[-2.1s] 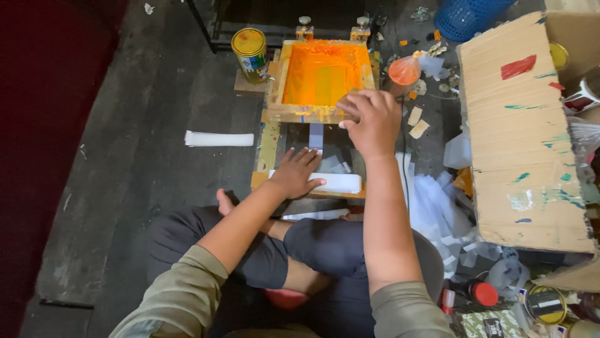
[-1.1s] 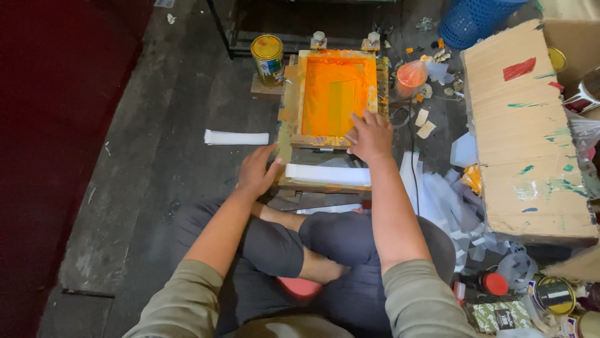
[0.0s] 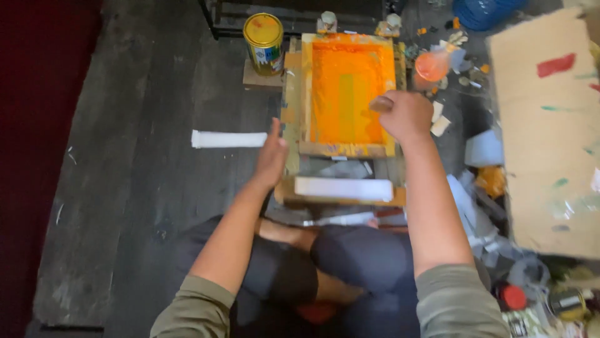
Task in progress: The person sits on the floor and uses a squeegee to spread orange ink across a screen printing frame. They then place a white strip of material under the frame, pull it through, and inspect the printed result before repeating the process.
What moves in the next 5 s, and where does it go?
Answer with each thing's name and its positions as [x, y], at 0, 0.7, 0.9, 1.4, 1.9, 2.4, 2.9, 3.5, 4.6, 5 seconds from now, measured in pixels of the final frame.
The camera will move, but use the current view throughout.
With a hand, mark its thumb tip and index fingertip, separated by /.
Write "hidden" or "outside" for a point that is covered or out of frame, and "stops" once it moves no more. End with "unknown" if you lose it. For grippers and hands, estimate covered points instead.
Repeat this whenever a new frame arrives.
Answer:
small wooden squeegee: [385, 105] [350, 125] [352, 138] [350, 116] [346, 115] [348, 137] [349, 113] [353, 128] [351, 116] [350, 117]
left hand: [283, 140]/[276, 120] [302, 154]/[300, 141] [302, 160]/[300, 148] [305, 150]/[298, 135] [307, 145]/[299, 129] [306, 160]/[298, 145] [308, 152]/[297, 134] [312, 158]/[301, 141] [318, 152]/[302, 129] [318, 154]/[302, 131]
right hand: [386, 108]/[383, 107] [358, 135]/[344, 116] [359, 146]/[346, 134] [359, 125]/[346, 115] [352, 126]/[340, 107] [358, 145]/[344, 133] [357, 124]/[343, 108] [361, 139]/[346, 120] [358, 127]/[347, 107] [358, 130]/[346, 107]

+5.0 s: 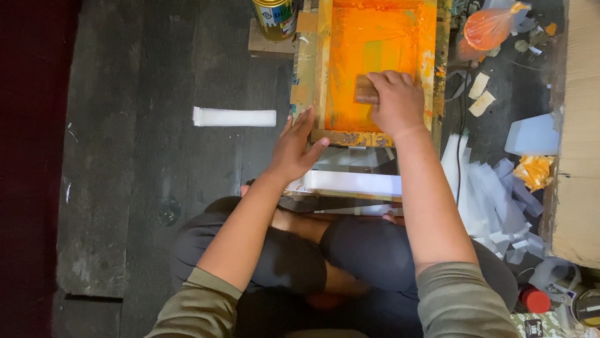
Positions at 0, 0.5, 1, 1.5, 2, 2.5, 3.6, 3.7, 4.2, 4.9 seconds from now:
small wooden squeegee: [373, 89] [373, 101] [370, 122] [375, 82] [368, 92] [366, 106] [373, 90] [373, 88] [371, 84] [369, 116]
left hand: [331, 140]/[313, 108] [331, 148]/[312, 114] [321, 176]/[307, 144] [323, 159]/[307, 133] [324, 157]/[308, 134] [324, 157]/[307, 133] [325, 159]/[309, 131] [325, 159]/[309, 131] [319, 163]/[308, 132] [326, 167]/[308, 136]
right hand: [381, 105]/[369, 76] [390, 115]/[371, 90] [395, 133]/[366, 123] [386, 96]/[372, 71] [379, 104]/[363, 80] [384, 115]/[362, 96] [382, 101]/[368, 81] [383, 100]/[369, 75] [381, 97]/[369, 71] [380, 126]/[359, 111]

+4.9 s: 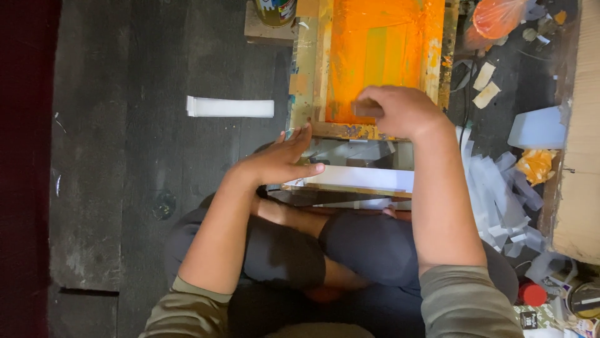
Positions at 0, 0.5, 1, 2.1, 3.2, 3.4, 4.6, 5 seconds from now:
small wooden squeegee: [372, 108] [373, 83] [369, 90] [367, 82] [369, 78] [369, 94] [371, 100] [376, 58]
left hand: [327, 164]/[308, 129] [323, 144]/[304, 115] [328, 135]/[310, 104] [326, 130]/[309, 99] [331, 146]/[314, 100] [331, 148]/[313, 102] [336, 149]/[311, 104] [338, 137]/[311, 86]
right hand: [384, 120]/[362, 102] [386, 96]/[366, 74] [384, 105]/[363, 76] [373, 96]/[358, 71] [373, 94]/[361, 65] [379, 108]/[363, 80] [388, 116]/[367, 99] [382, 74]/[375, 45]

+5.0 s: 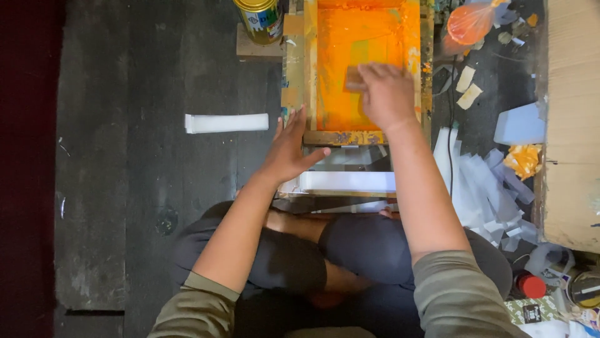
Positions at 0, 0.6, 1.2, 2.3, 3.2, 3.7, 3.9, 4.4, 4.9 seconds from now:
small wooden squeegee: [362, 79] [367, 109] [358, 104] [366, 122] [357, 95] [402, 130] [414, 157] [407, 142] [400, 137]
left hand: [332, 150]/[304, 106] [331, 161]/[304, 121] [327, 154]/[303, 115] [320, 160]/[306, 127] [326, 148]/[304, 113] [296, 199]/[285, 152] [270, 189]/[263, 160] [273, 188]/[264, 162] [275, 185]/[268, 161]
right hand: [368, 92]/[360, 68] [377, 120]/[364, 109] [368, 116]/[352, 92] [378, 131]/[359, 117] [364, 108]/[349, 86] [417, 144]/[396, 117] [423, 168]/[414, 146] [412, 154]/[404, 127] [405, 150]/[396, 124]

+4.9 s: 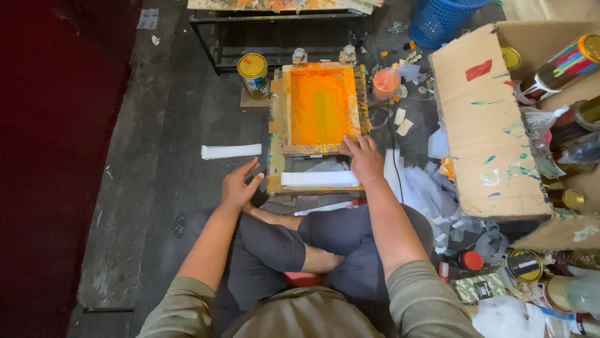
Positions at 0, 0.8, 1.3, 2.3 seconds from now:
wooden screen printing frame with orange ink: [321, 108] [322, 106] [318, 104] [315, 97]
small wooden squeegee: [350, 146] [346, 140] [341, 131] [341, 120]
single white strip: [316, 156] [316, 156] [316, 156] [306, 147]
left hand: [261, 177]/[256, 160] [260, 180]/[255, 163] [280, 186]/[281, 173] [285, 164]/[293, 157]
right hand: [355, 155]/[345, 137] [339, 155]/[338, 130] [337, 146]/[334, 120] [333, 135]/[334, 114]

